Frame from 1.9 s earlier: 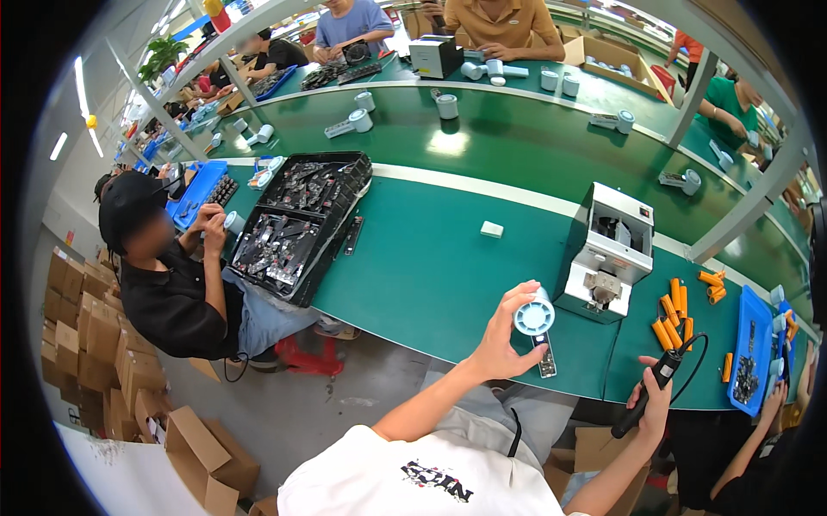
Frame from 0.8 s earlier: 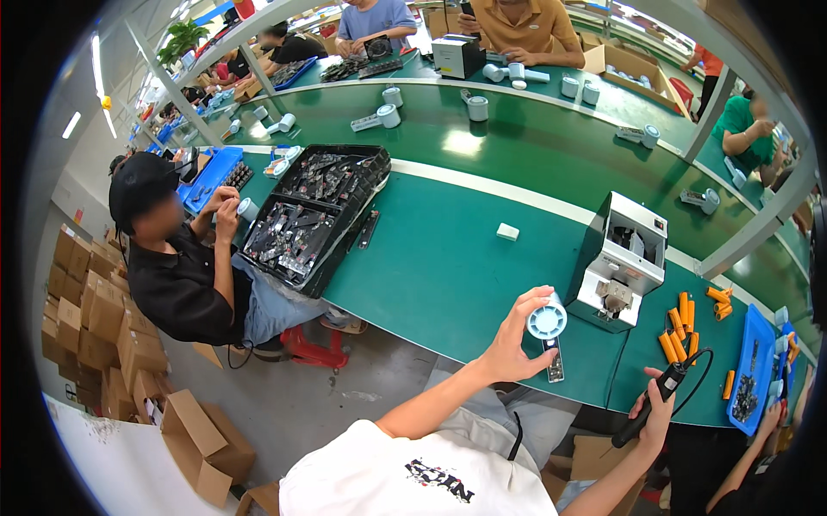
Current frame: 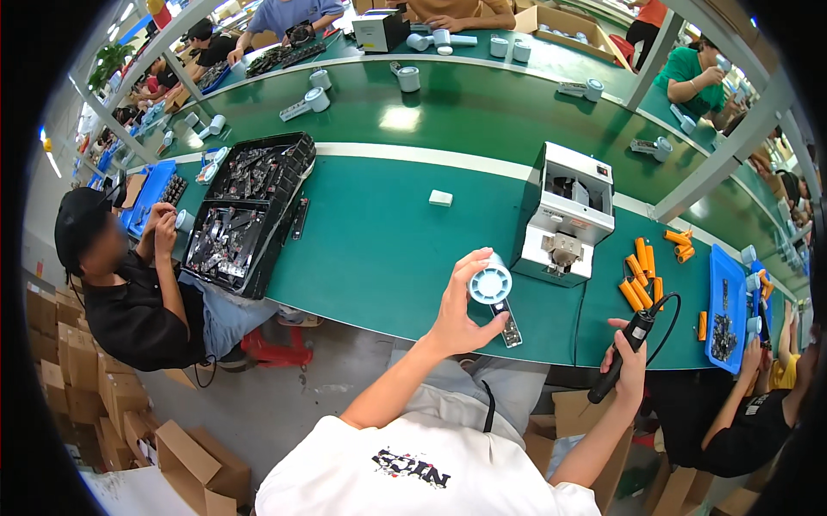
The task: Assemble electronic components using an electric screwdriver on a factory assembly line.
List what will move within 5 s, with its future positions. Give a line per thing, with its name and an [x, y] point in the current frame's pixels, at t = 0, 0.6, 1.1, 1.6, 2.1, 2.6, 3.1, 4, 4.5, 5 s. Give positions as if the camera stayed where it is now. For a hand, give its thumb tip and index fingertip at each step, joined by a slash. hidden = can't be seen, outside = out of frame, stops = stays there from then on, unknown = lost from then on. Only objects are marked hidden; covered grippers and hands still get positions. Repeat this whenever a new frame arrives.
black electric screwdriver: hidden [622, 354] [620, 355] [620, 354] [621, 353] [620, 353] [619, 353] [620, 358] [621, 358] [655, 344]
light blue handheld fan: [495, 297] [495, 297] [483, 290] [427, 184] stops
light blue handheld fan: [309, 103] [309, 103] [309, 103] [309, 103] [309, 103] [309, 103] [309, 103] [342, 95] [372, 92] [476, 315]
left hand: [505, 314]/[487, 261] [504, 313]/[487, 261] [499, 284]/[472, 256] [423, 187]/[454, 167] [421, 190]/[448, 162] [427, 193]/[440, 160] [426, 197]/[439, 157] [326, 110]/[328, 105] [371, 135]/[355, 130] [505, 324]/[486, 324]

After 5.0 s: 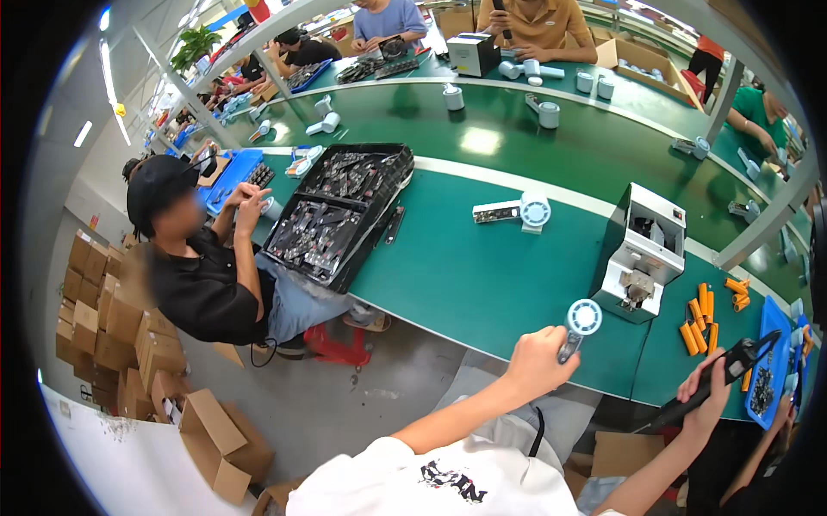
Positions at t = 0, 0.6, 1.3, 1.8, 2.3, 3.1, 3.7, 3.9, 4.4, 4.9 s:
black electric screwdriver: [704, 386] [718, 350] [719, 260] [697, 256] [675, 316] [661, 312] [714, 255] [698, 254] [668, 356] [660, 357]
light blue handheld fan: [579, 326] [572, 331] [587, 327] [588, 327] [585, 326] [581, 323] [579, 306] stops
left hand: [576, 352]/[559, 349] [555, 392]/[578, 354] [572, 390]/[581, 355] [575, 389]/[583, 357] [577, 388]/[584, 354] [577, 387]/[585, 356] [585, 363]/[582, 330] [583, 364]/[581, 330] [578, 368]/[587, 333] [575, 370]/[586, 334]
right hand: [726, 356]/[709, 365] [776, 368]/[728, 305] [780, 272]/[708, 228] [750, 259]/[686, 236] [740, 343]/[673, 288] [709, 348]/[650, 290] [770, 253]/[707, 223] [751, 244]/[691, 230] [726, 394]/[667, 326] [713, 400]/[656, 329]

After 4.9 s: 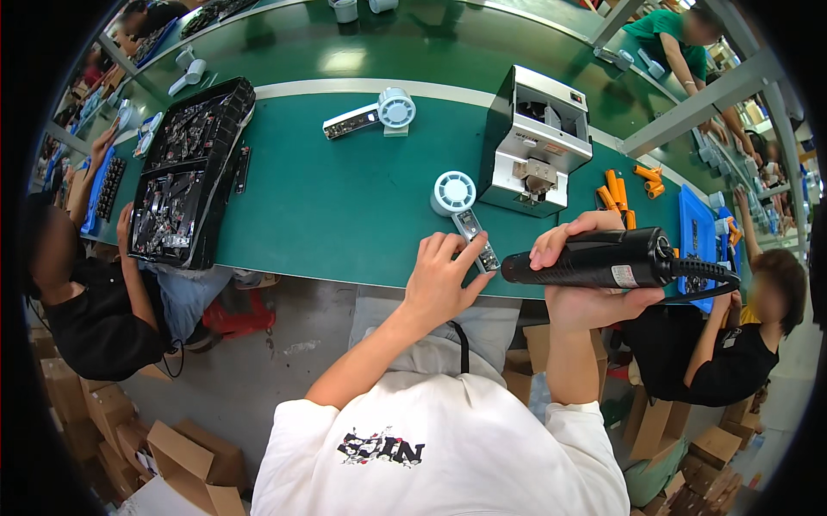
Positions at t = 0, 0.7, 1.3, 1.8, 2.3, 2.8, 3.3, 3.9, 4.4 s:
black electric screwdriver: [589, 259] [572, 275] [567, 291] [637, 151] [614, 190] [607, 243] [594, 243] [590, 255] [587, 263]
left hand: [482, 278]/[484, 237] [484, 275]/[486, 236] [483, 273]/[486, 235] [488, 268]/[484, 235] [482, 261]/[484, 234] [478, 259]/[484, 236] [469, 257]/[482, 236] stops
right hand: [670, 307]/[575, 225] [637, 345]/[547, 242] [625, 372]/[537, 258] [720, 166]/[628, 113] [691, 194]/[601, 160] [684, 276]/[599, 208] [665, 281]/[583, 208] [652, 307]/[570, 218] [650, 315]/[558, 231]

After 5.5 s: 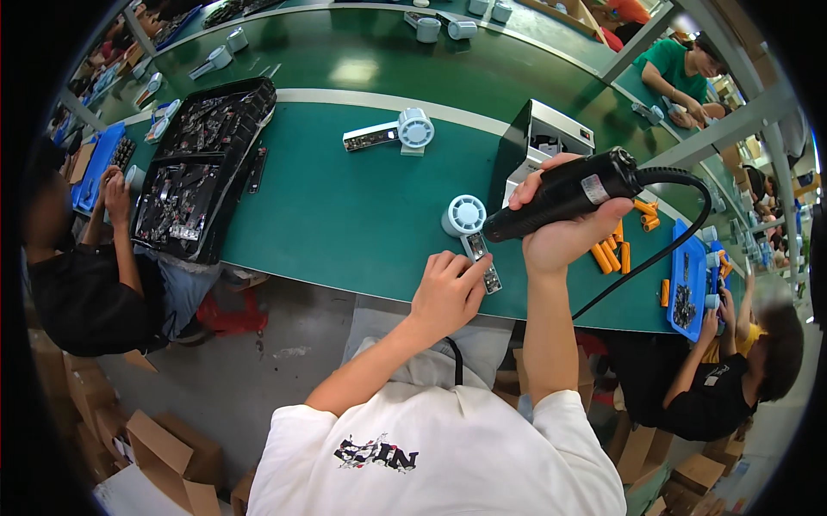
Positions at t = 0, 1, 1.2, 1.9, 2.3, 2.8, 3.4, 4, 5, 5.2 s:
black electric screwdriver: [558, 197] [541, 206] [539, 219] [535, 208] [598, 287] [568, 288] [562, 277] [562, 272] [558, 295] [565, 289]
light blue handheld fan: [472, 232] [469, 234] [469, 232] [468, 227] [462, 230] [453, 19] [448, 49] [496, 64] stops
left hand: [477, 279]/[490, 258] [480, 280]/[479, 275] [482, 280]/[481, 273] [483, 278]/[483, 270] [494, 262]/[485, 250] [449, 49]/[460, 39] [434, 66]/[446, 60] [373, 302]/[376, 298] [372, 290]/[355, 278] [405, 289]/[399, 290]
right hand: [643, 213]/[549, 163] [596, 243]/[517, 181] [591, 262]/[513, 190] [590, 239]/[501, 178] [655, 279]/[622, 258] [598, 278]/[589, 272] [577, 262]/[591, 265] [576, 271]/[577, 279] [558, 302]/[571, 295] [566, 297]/[572, 273]

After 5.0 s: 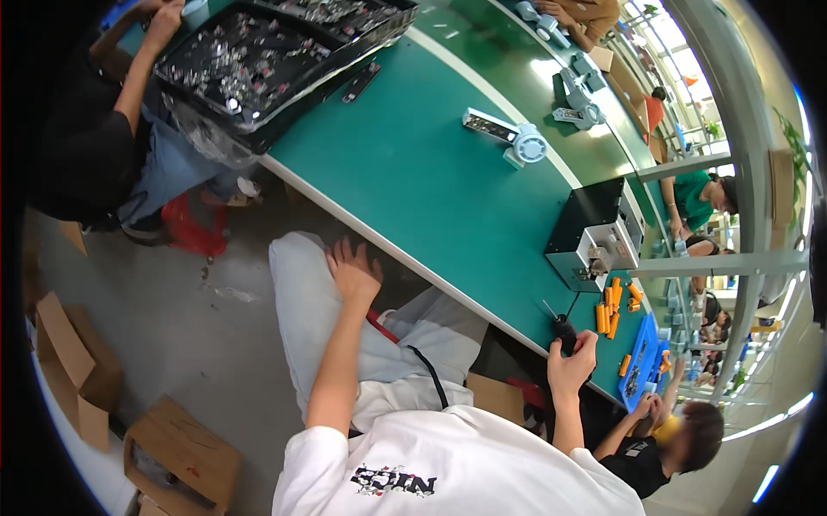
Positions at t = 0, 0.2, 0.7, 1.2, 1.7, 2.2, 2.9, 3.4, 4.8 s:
black electric screwdriver: [566, 335] [572, 333] [592, 337] [589, 345] [574, 347] [570, 342] stops
left hand: [376, 263]/[362, 243] [394, 275]/[383, 272] [460, 245]/[461, 247] unknown
right hand: [563, 342]/[577, 339] [570, 339]/[585, 321] [584, 347]/[602, 331] [580, 350]/[601, 340] [556, 351]/[577, 337] [546, 342]/[569, 323] [533, 339]/[561, 318] stops

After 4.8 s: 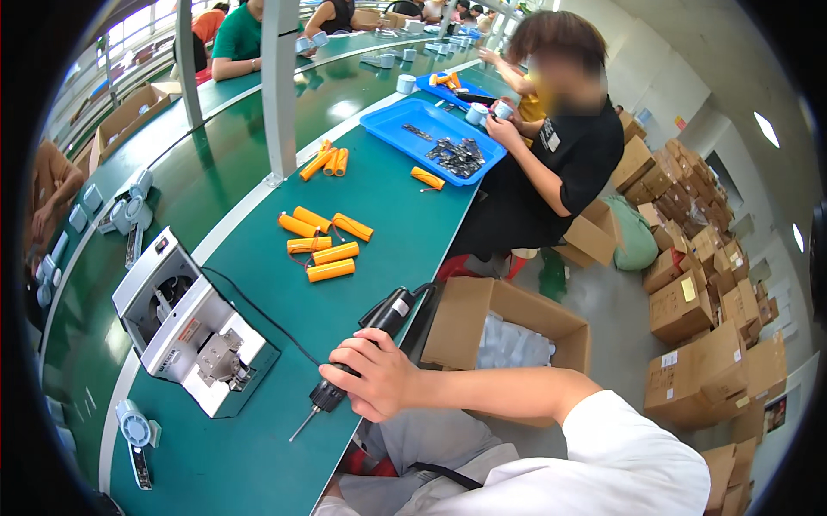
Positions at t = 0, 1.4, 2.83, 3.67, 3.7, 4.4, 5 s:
black electric screwdriver: [363, 348] [337, 342] [546, 278] [546, 232] [537, 230] [160, 292] [178, 412]
light blue handheld fan: [138, 224] [138, 224] [157, 208] [107, 217] [98, 245] [255, 456] [267, 436]
right hand: [357, 397]/[326, 368] [338, 362]/[329, 346] [595, 261]/[561, 240] [597, 204]/[541, 173] [603, 195]/[535, 161] [164, 203]/[145, 261] [175, 368]/[149, 351]

